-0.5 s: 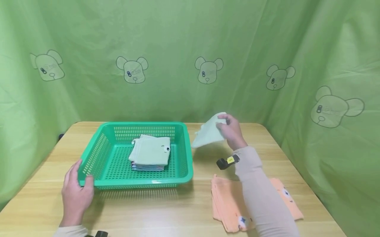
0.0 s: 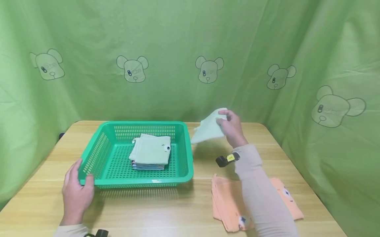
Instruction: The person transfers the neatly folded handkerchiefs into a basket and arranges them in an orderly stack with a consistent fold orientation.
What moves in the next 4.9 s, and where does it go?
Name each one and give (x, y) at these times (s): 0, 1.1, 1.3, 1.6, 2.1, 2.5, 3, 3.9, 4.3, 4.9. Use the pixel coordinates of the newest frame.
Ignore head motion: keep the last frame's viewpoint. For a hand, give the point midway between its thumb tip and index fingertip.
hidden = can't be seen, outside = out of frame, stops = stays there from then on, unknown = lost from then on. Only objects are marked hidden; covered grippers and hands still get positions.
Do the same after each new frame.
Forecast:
light green folded handkerchief: (209, 127) (201, 121) (197, 122) (193, 123) (186, 124) (180, 127) (173, 129) (161, 132) (160, 131) (152, 138)
right hand: (227, 116) (217, 110) (213, 111) (209, 112) (203, 114) (197, 117) (191, 118) (181, 121) (178, 122) (170, 126)

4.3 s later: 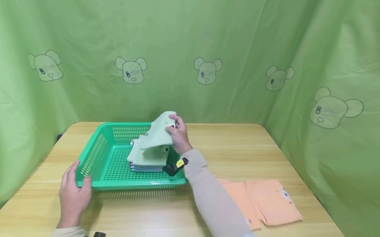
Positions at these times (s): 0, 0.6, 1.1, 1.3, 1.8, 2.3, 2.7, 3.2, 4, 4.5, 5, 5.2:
light green folded handkerchief: (158, 132) (150, 139) (148, 148) stops
right hand: (177, 123) (168, 128) (170, 142) (171, 143) (171, 143) (170, 144) (171, 145) (171, 147) (179, 133) (199, 130) (217, 136) (223, 141)

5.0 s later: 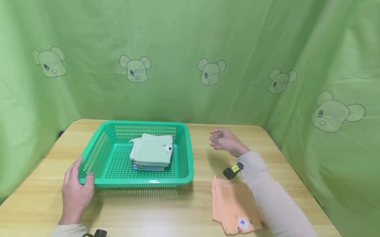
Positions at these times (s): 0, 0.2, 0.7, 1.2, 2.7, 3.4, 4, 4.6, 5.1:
orange folded handkerchief: (235, 206) (235, 206) (235, 206) (235, 206) (234, 198) (227, 170) (228, 159) (223, 154) (223, 149)
right hand: (220, 137) (226, 142) (235, 155) (243, 175) (250, 180) (247, 161) (246, 151) (241, 152) (240, 147)

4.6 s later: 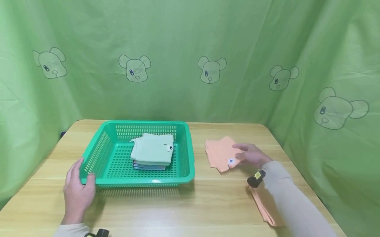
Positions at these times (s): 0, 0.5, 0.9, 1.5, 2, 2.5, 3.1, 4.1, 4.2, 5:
orange folded handkerchief: (224, 153) (223, 148) (224, 145) (225, 140) (225, 132) (223, 125) (214, 121) (197, 122) (195, 122) (176, 122)
right hand: (243, 151) (241, 145) (242, 144) (240, 137) (239, 128) (239, 121) (231, 118) (213, 114) (211, 114) (192, 115)

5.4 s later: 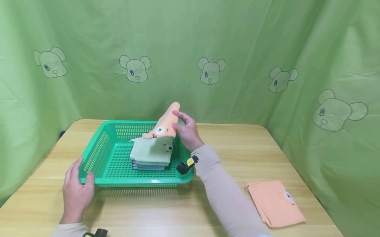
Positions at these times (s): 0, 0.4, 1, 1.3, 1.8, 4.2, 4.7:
orange folded handkerchief: (165, 124) (152, 126) (151, 144) (151, 145) stops
orange folded handkerchief: (275, 203) (275, 203) (275, 203) (275, 203) (275, 203) (272, 201) (264, 191)
right hand: (182, 118) (171, 122) (174, 142) (175, 144) (176, 144) (283, 186) (274, 175)

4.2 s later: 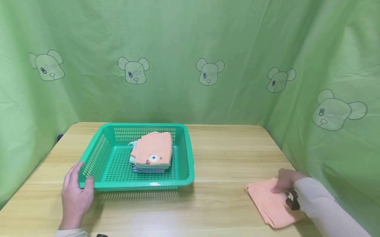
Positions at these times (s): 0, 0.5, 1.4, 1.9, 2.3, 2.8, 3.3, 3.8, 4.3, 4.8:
orange folded handkerchief: (274, 202) (265, 192) (246, 169) (241, 160) (238, 157) (234, 152) (229, 148) (226, 142) (221, 136) (210, 129)
right hand: (284, 186) (275, 176) (261, 157) (257, 148) (255, 146) (252, 141) (248, 136) (245, 130) (239, 125) (228, 119)

